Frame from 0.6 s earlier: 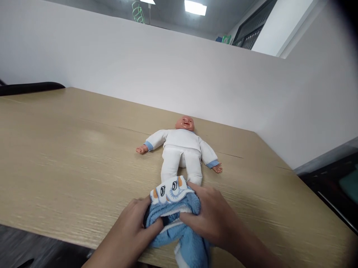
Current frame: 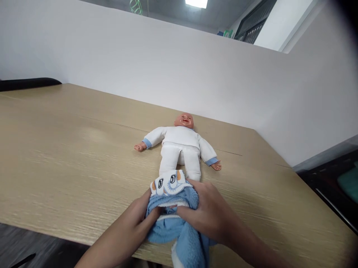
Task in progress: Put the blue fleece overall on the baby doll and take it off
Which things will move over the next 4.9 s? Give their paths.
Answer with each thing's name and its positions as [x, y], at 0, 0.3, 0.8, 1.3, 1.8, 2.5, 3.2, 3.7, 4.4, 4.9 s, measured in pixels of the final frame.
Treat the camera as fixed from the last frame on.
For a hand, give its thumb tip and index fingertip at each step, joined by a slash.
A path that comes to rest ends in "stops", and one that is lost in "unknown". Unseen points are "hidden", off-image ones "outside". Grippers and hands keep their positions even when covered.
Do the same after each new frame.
blue fleece overall: [176, 212] [174, 215] [174, 218] [173, 199] [175, 190] [182, 196] [187, 192] [190, 195] [187, 190] [187, 184]
left hand: [162, 205]/[166, 186] [161, 214]/[164, 216] [162, 216]/[165, 199] [153, 191]/[155, 178] [150, 188]/[154, 163] [184, 181]/[181, 171] [188, 184]/[190, 180] [186, 194]/[193, 193] [175, 201]/[191, 196] [183, 185]/[195, 181]
right hand: [181, 206]/[181, 205] [176, 209]/[174, 207] [177, 215]/[172, 194] [176, 203]/[172, 184] [191, 182]/[189, 172] [199, 180]/[192, 167] [214, 172]/[198, 170] [209, 181]/[197, 171] [209, 186]/[199, 185] [212, 189]/[201, 189]

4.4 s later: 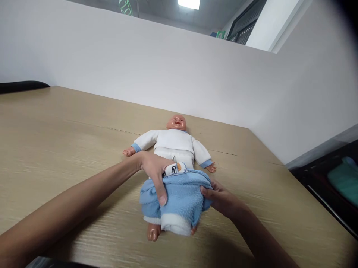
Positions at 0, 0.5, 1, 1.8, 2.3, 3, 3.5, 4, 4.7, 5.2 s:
blue fleece overall: [177, 197] [177, 190] [178, 190] [178, 210] [175, 216] [181, 213] [178, 196] [177, 197] [171, 186] [172, 178]
left hand: [162, 210]/[180, 203] [172, 192]/[186, 186] [174, 190]/[178, 185] [180, 209]/[188, 183] [175, 215]/[187, 189] [185, 212]/[197, 187] [180, 199]/[176, 191] [159, 197]/[169, 181] [158, 155]/[155, 162] [165, 145]/[161, 148]
right hand: [199, 191]/[191, 190] [202, 195]/[192, 194] [195, 185]/[189, 177] [185, 224]/[195, 206] [190, 235]/[196, 225] [198, 224]/[201, 206] [199, 208]/[199, 200] [202, 188]/[199, 184] [193, 167]/[192, 168] [193, 157]/[193, 158]

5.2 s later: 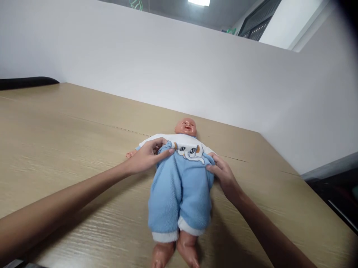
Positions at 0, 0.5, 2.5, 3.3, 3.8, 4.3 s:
blue fleece overall: [181, 186] [181, 182] [174, 184] [174, 181] [176, 183] [174, 184]
left hand: [175, 150]/[170, 153] [171, 152]/[168, 154] [165, 143]/[165, 147] [162, 143]/[166, 146] [163, 145]/[166, 144] [161, 143]/[161, 146]
right hand: [204, 164]/[203, 164] [201, 159]/[197, 156] [203, 156]/[203, 160] unknown

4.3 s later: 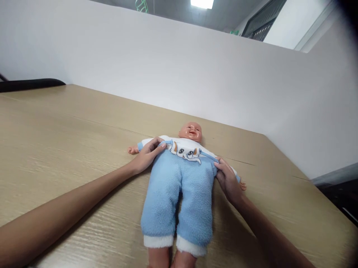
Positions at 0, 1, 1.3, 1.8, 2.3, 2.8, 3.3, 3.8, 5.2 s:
left hand: [167, 145]/[166, 148] [161, 144]/[162, 144] [159, 144]/[160, 145] [151, 144]/[153, 142] [159, 137]/[156, 139] [163, 137]/[162, 140] unknown
right hand: [213, 163]/[214, 168] [159, 145]/[154, 146] [156, 138]/[154, 135] [166, 142]/[160, 137] [164, 147]/[171, 150] [178, 141]/[178, 142] [181, 140]/[180, 139] [180, 138]/[181, 139] [186, 146]/[195, 154]

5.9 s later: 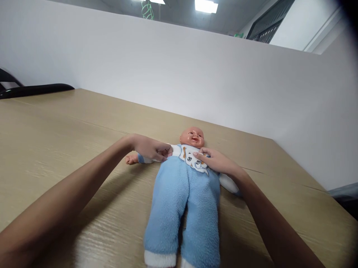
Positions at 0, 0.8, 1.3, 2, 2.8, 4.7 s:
blue fleece overall: [186, 198] [183, 196] [184, 195] [181, 203] stops
left hand: [165, 164]/[168, 159] [163, 166]/[159, 163] unknown
right hand: [192, 153]/[202, 161] [192, 153]/[200, 161] [194, 153]/[202, 161] [239, 197]/[241, 184] [220, 166]/[218, 161] [219, 178]/[221, 162]

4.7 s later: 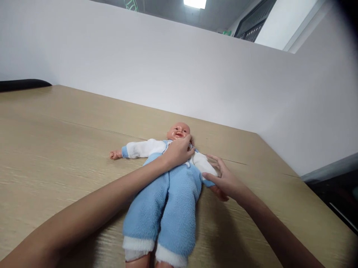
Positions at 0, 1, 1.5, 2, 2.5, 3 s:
blue fleece overall: [167, 198] [168, 197] [169, 192] [174, 191] [174, 196] [174, 196]
left hand: [193, 149]/[193, 145] [173, 150]/[173, 146] [153, 154]/[151, 161] [156, 153]/[152, 159] [190, 153]/[188, 147] [206, 168]/[211, 157]
right hand: [204, 171]/[206, 156] [206, 186]/[206, 173] [200, 166]/[195, 165] [203, 166]/[204, 168] [215, 176]/[219, 164] [217, 175]/[228, 160]

